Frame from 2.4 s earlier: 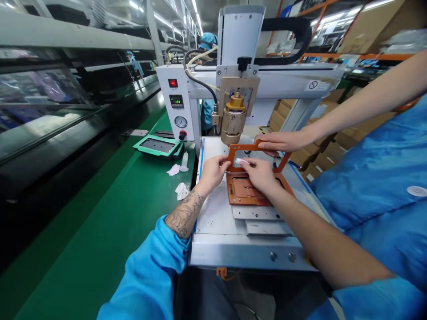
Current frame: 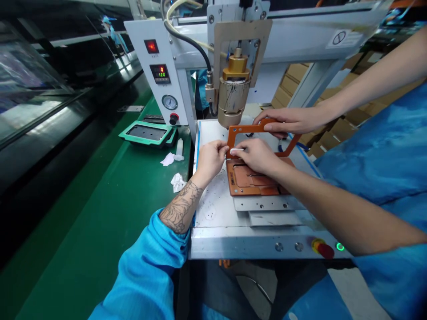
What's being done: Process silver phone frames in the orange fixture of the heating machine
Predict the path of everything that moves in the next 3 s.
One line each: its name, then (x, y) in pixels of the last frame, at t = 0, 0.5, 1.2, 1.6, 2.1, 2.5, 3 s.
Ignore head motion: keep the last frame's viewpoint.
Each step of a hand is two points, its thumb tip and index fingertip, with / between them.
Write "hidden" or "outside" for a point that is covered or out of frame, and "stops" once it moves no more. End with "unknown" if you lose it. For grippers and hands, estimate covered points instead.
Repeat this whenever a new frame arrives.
white wiping cloth: (233, 151) (300, 137) (278, 145) (287, 149) (291, 143) (287, 149) (284, 151)
right hand: (235, 149)/(235, 151) (296, 146)/(295, 147) (280, 146)/(280, 150) (292, 152)/(285, 152) (296, 147)/(290, 146) (286, 154)/(283, 156) (290, 152)/(287, 154)

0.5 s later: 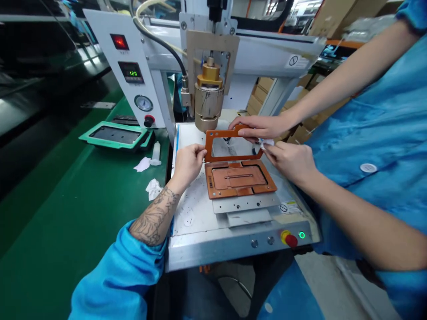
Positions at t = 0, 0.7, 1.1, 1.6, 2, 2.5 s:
white wiping cloth: (266, 142) (249, 149) (257, 152) (259, 147) (256, 153) (253, 155)
right hand: (264, 150)/(263, 151) (251, 150)/(252, 154) (262, 155)/(256, 156) (264, 151)/(259, 150) (256, 157)/(255, 159) (260, 156)/(257, 157)

